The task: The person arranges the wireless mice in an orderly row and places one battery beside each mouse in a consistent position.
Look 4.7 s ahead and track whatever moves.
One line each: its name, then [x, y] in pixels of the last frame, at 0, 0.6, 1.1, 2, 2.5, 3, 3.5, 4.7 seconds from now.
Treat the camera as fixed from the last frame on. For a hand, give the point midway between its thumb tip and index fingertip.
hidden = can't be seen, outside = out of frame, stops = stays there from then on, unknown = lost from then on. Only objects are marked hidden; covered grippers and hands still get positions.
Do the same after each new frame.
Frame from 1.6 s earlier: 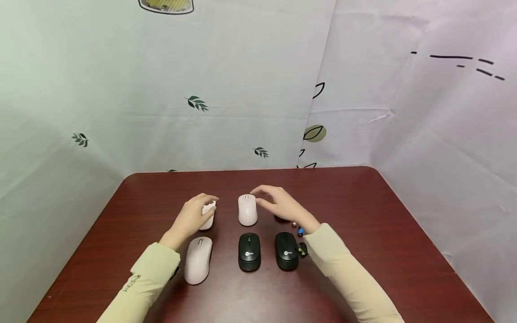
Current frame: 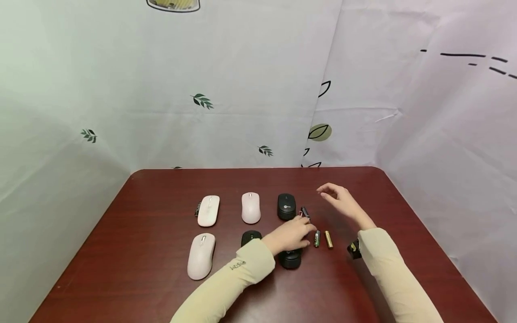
green and silver battery: [317, 239] hidden hidden hidden [306, 232] [286, 223] [269, 215] [236, 202]
left hand: [310, 238] [322, 244] [322, 244] [323, 251] [304, 240] [287, 230] [267, 221] [234, 203]
right hand: [317, 194] [330, 195] [332, 197] [327, 196] [317, 194] [301, 197] [281, 199] [246, 204]

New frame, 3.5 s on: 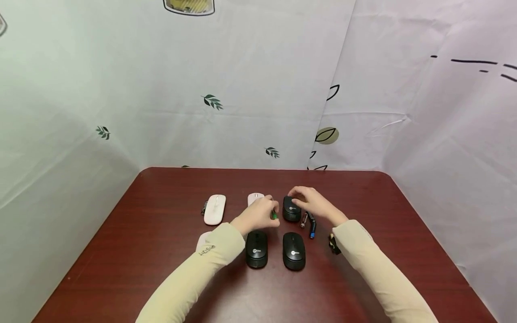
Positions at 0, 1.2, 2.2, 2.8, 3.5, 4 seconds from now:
green and silver battery: [275, 215] [242, 202] hidden hidden hidden hidden
left hand: [273, 221] [240, 203] [241, 210] [241, 210] [241, 211] [249, 198]
right hand: [288, 200] [252, 203] [251, 207] [251, 206] [251, 208] [261, 201]

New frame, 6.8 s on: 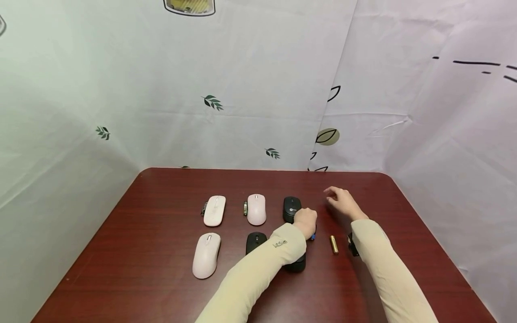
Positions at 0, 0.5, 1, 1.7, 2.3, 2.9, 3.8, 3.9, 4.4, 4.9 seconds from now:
red battery: hidden hidden hidden [288, 207] [276, 193] hidden hidden hidden hidden hidden
left hand: [310, 225] [308, 224] [306, 222] [286, 211] [274, 196] [279, 201] [279, 202] [279, 202] [282, 202] [282, 205]
right hand: [325, 196] [313, 195] [300, 193] [290, 193] [283, 204] stops

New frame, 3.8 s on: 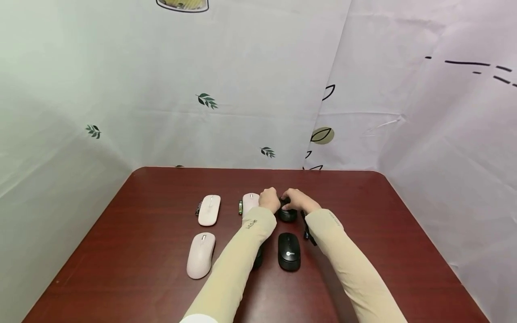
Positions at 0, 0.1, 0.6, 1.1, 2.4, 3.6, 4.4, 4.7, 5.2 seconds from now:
blue and black battery: [306, 232] [306, 232] [306, 232] [306, 232] [306, 232] hidden hidden [306, 219] [288, 210]
left hand: [274, 201] [274, 201] [277, 202] [278, 204] [286, 199] [311, 229] [309, 231] [304, 224] [287, 213]
right hand: [279, 206] [279, 206] [279, 205] [279, 205] [295, 182] [319, 188] [318, 193] [317, 194] [313, 193]

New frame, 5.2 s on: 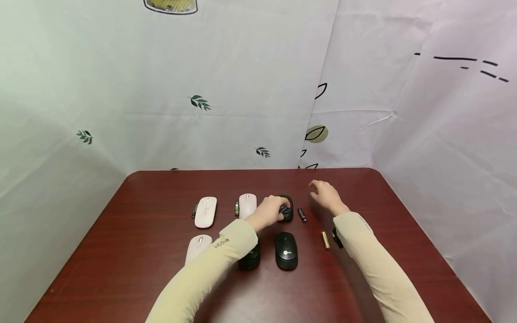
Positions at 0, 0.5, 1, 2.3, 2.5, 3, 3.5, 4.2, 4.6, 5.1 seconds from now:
blue and black battery: [284, 209] [261, 213] [238, 222] [180, 239] [176, 243] [180, 247] [181, 249] [181, 255] stops
left hand: [284, 213] [260, 216] [236, 227] [177, 242] [174, 246] [177, 251] [179, 252] [179, 251] [179, 250] [174, 248]
right hand: [308, 192] [294, 191] [272, 200] [190, 253] [186, 261] [185, 264] [185, 264] [184, 264] [183, 260] [199, 239]

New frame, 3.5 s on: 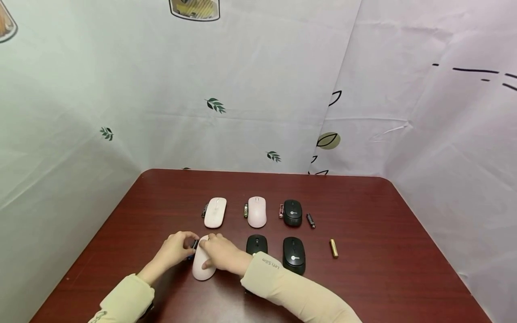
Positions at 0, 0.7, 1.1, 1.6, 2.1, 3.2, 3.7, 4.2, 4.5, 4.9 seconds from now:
left hand: [190, 250] [190, 249] [190, 248] [185, 246] [194, 224] [277, 203] [308, 212] [312, 220] [315, 221] [317, 225]
right hand: [195, 262] [195, 262] [194, 258] [210, 238] [252, 210] [311, 192] [330, 191] [340, 196] stops

